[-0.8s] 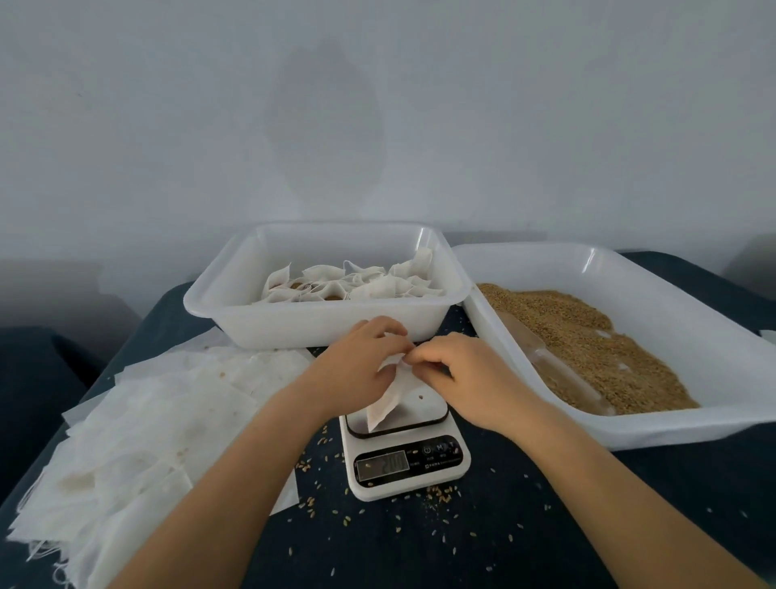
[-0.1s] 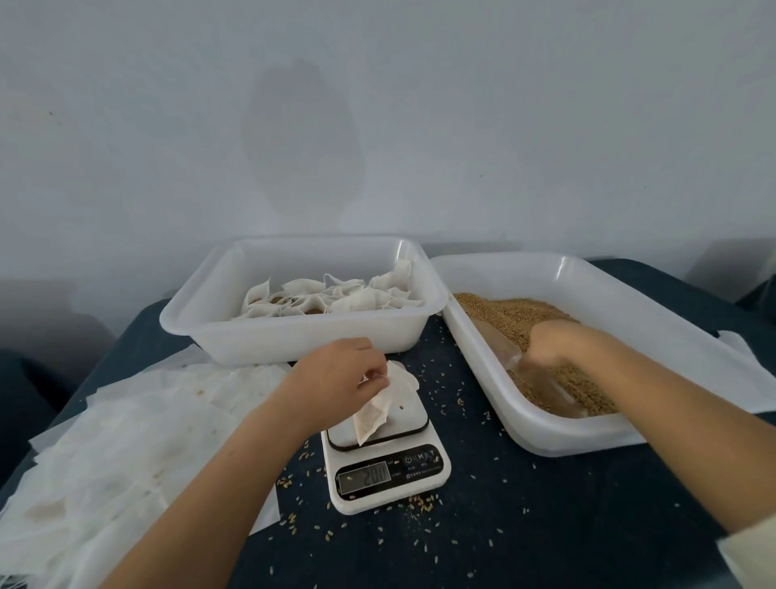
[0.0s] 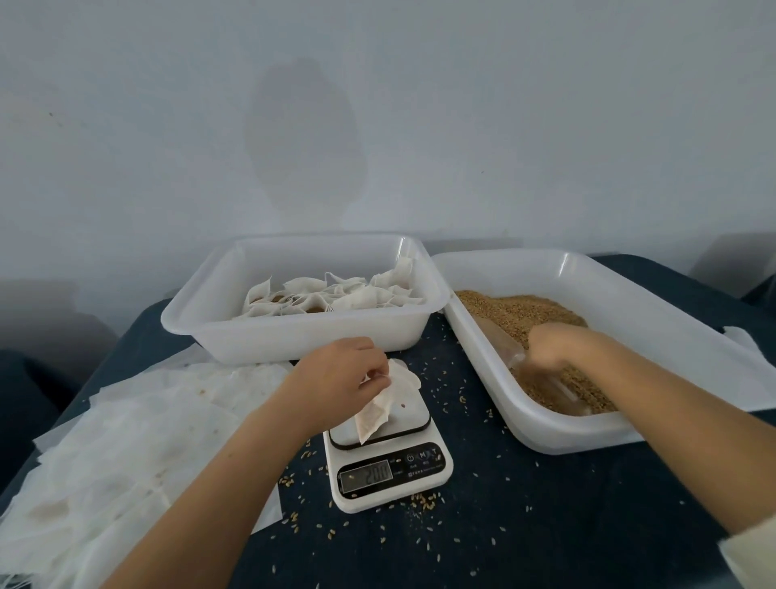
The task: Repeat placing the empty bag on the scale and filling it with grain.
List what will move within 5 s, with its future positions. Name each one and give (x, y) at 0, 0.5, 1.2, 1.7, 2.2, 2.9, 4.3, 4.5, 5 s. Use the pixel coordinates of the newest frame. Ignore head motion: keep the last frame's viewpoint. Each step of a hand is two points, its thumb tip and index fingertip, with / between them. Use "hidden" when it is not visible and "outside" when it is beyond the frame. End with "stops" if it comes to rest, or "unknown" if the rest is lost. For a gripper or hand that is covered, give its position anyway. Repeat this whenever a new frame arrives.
small white drawstring filter bag: (380, 402) (378, 399) (363, 381) (343, 385) (345, 398) (346, 392) (368, 396) stops
clear plastic scoop: (509, 350) (487, 321) (485, 272) (426, 336) (424, 333) (401, 315) (507, 365) stops
left hand: (392, 371)/(384, 378) (384, 365)/(379, 373) (351, 359)/(351, 365) (338, 355)/(341, 359) (364, 359)/(365, 368) (351, 355)/(351, 362) (314, 425)/(324, 417) (315, 428)/(326, 422) (318, 427)/(329, 424)
right hand: (514, 363)/(538, 363) (503, 316)/(516, 330) (521, 280)/(519, 280) (478, 331)/(448, 320) (453, 319)/(444, 305) (435, 296)/(420, 278) (429, 336)/(421, 366) (429, 383)/(422, 388) (369, 370)/(386, 385)

